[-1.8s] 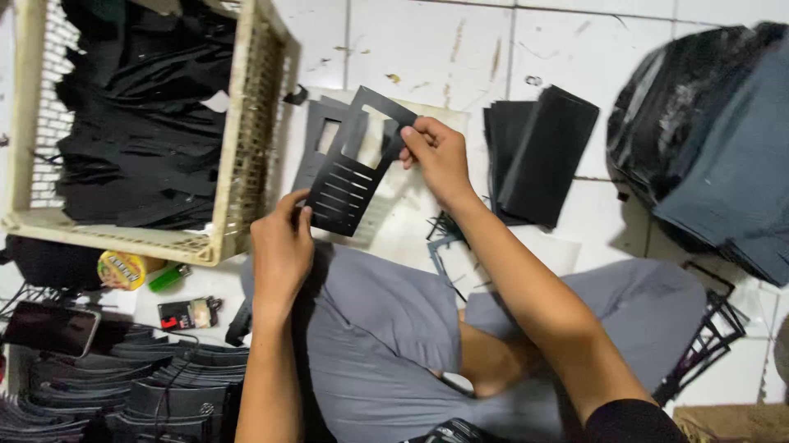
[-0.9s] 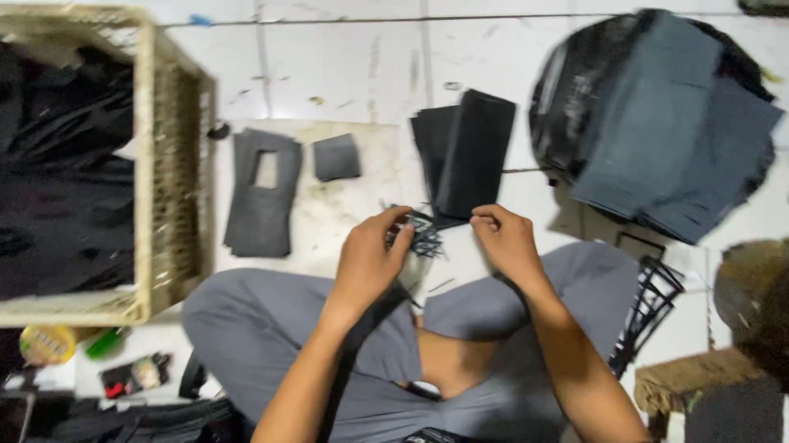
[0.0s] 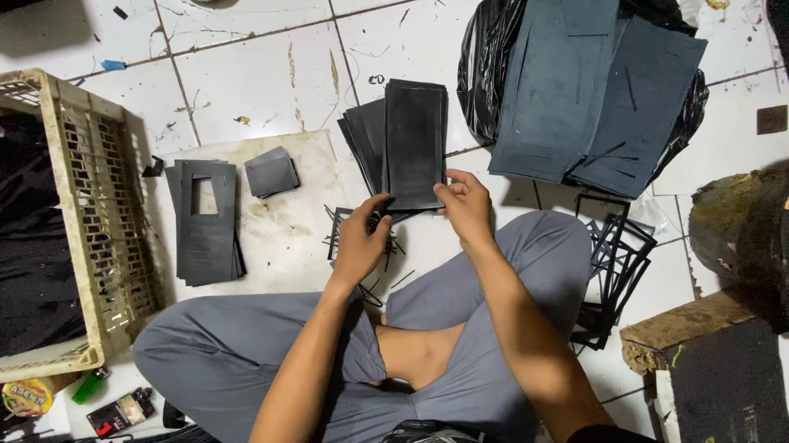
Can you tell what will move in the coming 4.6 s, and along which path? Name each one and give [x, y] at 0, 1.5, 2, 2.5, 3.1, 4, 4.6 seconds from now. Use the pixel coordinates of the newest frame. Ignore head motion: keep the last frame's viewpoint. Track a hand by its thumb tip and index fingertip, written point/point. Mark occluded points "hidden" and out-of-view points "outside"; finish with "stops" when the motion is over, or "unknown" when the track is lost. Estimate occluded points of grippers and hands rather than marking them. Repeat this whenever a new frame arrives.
black slotted wallet panel with window: [415, 145] [367, 231] [363, 242] [345, 235] [171, 257] [334, 216] [338, 235]
small black square cutout: hidden [364, 210] [372, 218] [391, 191] [280, 174] [264, 167] [264, 167]
left hand: [388, 219]/[390, 195] [343, 229]/[359, 233] [369, 245]/[357, 225] [351, 237]/[342, 216] [144, 272]/[132, 263] [324, 222]/[338, 229] [328, 226]/[332, 252]
right hand: [439, 188]/[449, 175] [366, 231]/[377, 215] [377, 221]/[383, 217] [402, 195]/[398, 202] [295, 184]/[295, 182] [367, 228]/[368, 235] [353, 237]/[350, 228]

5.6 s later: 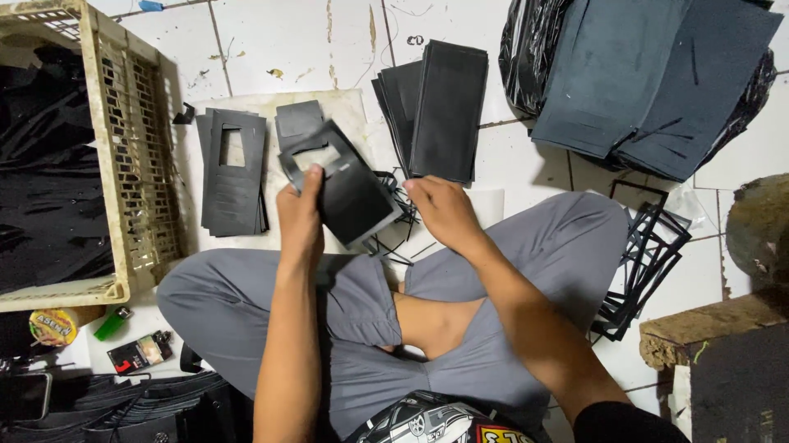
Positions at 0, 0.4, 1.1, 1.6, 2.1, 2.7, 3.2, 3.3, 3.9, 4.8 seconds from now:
black slotted wallet panel with window: [338, 182] [365, 188] [375, 194] [378, 189] [380, 187] [387, 189] [386, 192] [390, 193] [383, 184] [366, 176]
left hand: [314, 167]/[322, 183] [378, 183]/[371, 197] [370, 189]/[372, 198] [375, 184]/[379, 195] [381, 187]/[382, 196] [371, 187]/[369, 202] [380, 184]/[379, 209] [380, 183]/[382, 209] [369, 179]/[375, 197] [346, 174]/[355, 187]
right hand: [410, 185]/[404, 193] [390, 198]/[395, 193] [390, 196]/[389, 202] [391, 207]/[391, 208] [393, 201]/[390, 199] [395, 195]/[395, 199] [392, 213]/[393, 204] [391, 215]/[391, 205] [387, 202]/[393, 177] [445, 164]/[436, 170]

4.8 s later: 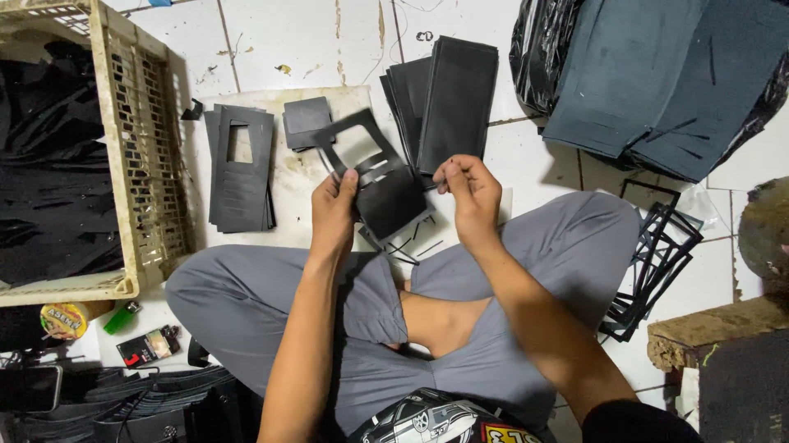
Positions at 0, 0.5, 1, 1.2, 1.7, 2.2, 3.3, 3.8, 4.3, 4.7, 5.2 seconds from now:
black slotted wallet panel with window: [371, 175] [364, 186] [382, 187] [383, 184] [364, 177] [374, 174] [376, 172] [352, 169] [411, 209] [396, 202] [394, 212]
left hand: [351, 173]/[360, 186] [339, 168]/[348, 180] [344, 160]/[375, 182] [379, 178]/[379, 185] [388, 184]/[378, 184] [391, 195]/[384, 186] [385, 186]/[385, 203] [365, 177]/[367, 200] [408, 246]/[411, 231] [382, 179]/[391, 181] [402, 196]/[395, 187]
right hand: [451, 163]/[442, 169] [434, 174]/[413, 197] [406, 196]/[404, 190] [409, 197]/[405, 195] [410, 185]/[424, 175] [404, 183]/[395, 197] [390, 212]/[397, 225] [380, 230]/[394, 232] [470, 155]/[411, 163] [402, 226]/[395, 215] [406, 195]/[409, 203]

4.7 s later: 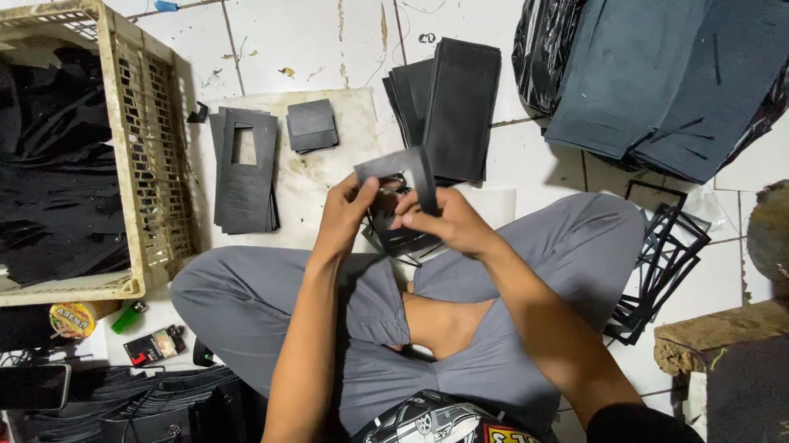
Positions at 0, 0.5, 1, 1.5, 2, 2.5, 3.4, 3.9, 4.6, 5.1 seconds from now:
black slotted wallet panel with window: [397, 201] [395, 210] [393, 218] [389, 200] [402, 194] [419, 205] [420, 201] [428, 203] [391, 190] [400, 190]
thin black border trim strip: hidden [414, 236] [410, 247] [368, 149] [382, 144] [398, 146] [417, 166] hidden hidden hidden
left hand: [382, 177]/[392, 179] [403, 194]/[397, 186] [406, 201]/[404, 201] [383, 181]/[384, 178] [371, 170]/[378, 172] [389, 182]/[390, 179] [389, 190]/[394, 197] [391, 212]/[393, 217] [377, 175]/[385, 187] [390, 186]/[392, 182]
right hand: [403, 224]/[396, 213] [407, 194]/[410, 201] [408, 192]/[400, 199] [414, 170]/[420, 153] [417, 180]/[415, 178] [402, 193]/[403, 194] [402, 196]/[403, 197] [429, 175]/[417, 180] [406, 202]/[399, 181] [415, 189]/[409, 180]

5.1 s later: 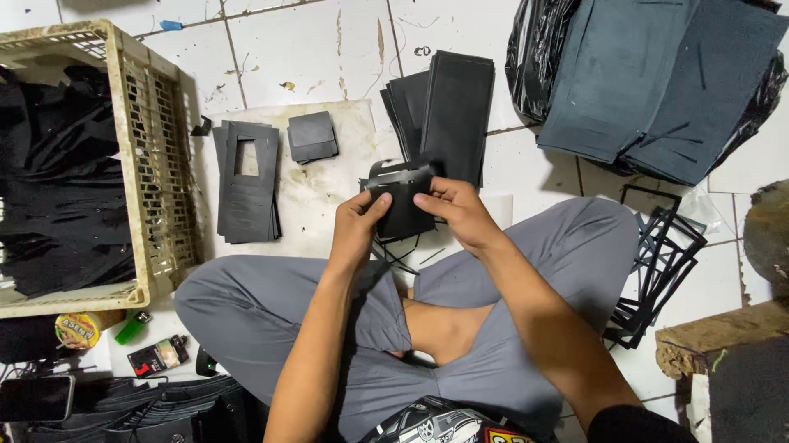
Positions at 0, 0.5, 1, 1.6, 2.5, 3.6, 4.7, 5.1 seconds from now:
black slotted wallet panel with window: [402, 201] [401, 195] [404, 190] [399, 198] [393, 208] [371, 192] [385, 199] [380, 207]
left hand: [392, 197]/[394, 194] [382, 193]/[390, 198] [392, 190]/[395, 189] [389, 195]/[398, 195] [378, 191]/[389, 203] [361, 176]/[370, 190] [388, 191]/[391, 202] [384, 187]/[383, 195]
right hand: [416, 199]/[411, 191] [413, 194]/[402, 187] [420, 181]/[422, 167] [401, 189]/[400, 184] [393, 204]/[390, 207] [420, 190]/[415, 187] [400, 198]/[393, 193] [403, 197]/[399, 199]

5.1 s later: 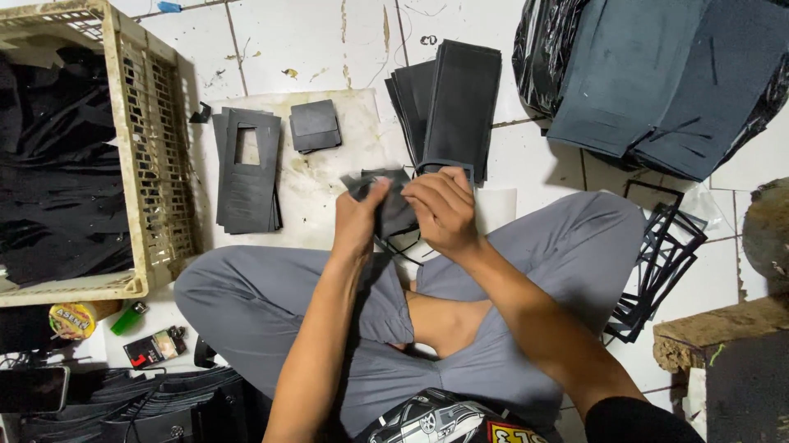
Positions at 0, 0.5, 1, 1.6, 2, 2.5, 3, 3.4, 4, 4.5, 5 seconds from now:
black slotted wallet panel with window: [382, 199] [368, 180] [386, 179] [387, 187] [364, 179] [384, 177] [378, 173] [386, 171] [362, 169] [408, 168] [368, 158]
left hand: [385, 179]/[384, 188] [360, 164]/[363, 169] [396, 179]/[390, 185] [392, 182]/[393, 190] [359, 162]/[360, 171] [399, 185]/[390, 182] [390, 181]/[390, 186] [397, 181]/[398, 189] [363, 171]/[363, 185] [395, 222]/[392, 228] [332, 213]/[329, 199]
right hand: [408, 189]/[402, 191] [417, 207]/[423, 214] [410, 195]/[405, 194] [403, 189]/[399, 191] [421, 181]/[420, 182] [413, 194]/[410, 201] [402, 184]/[414, 155] [415, 184]/[408, 188] [416, 193]/[409, 192] [433, 163]/[425, 138] [405, 141]/[405, 135]

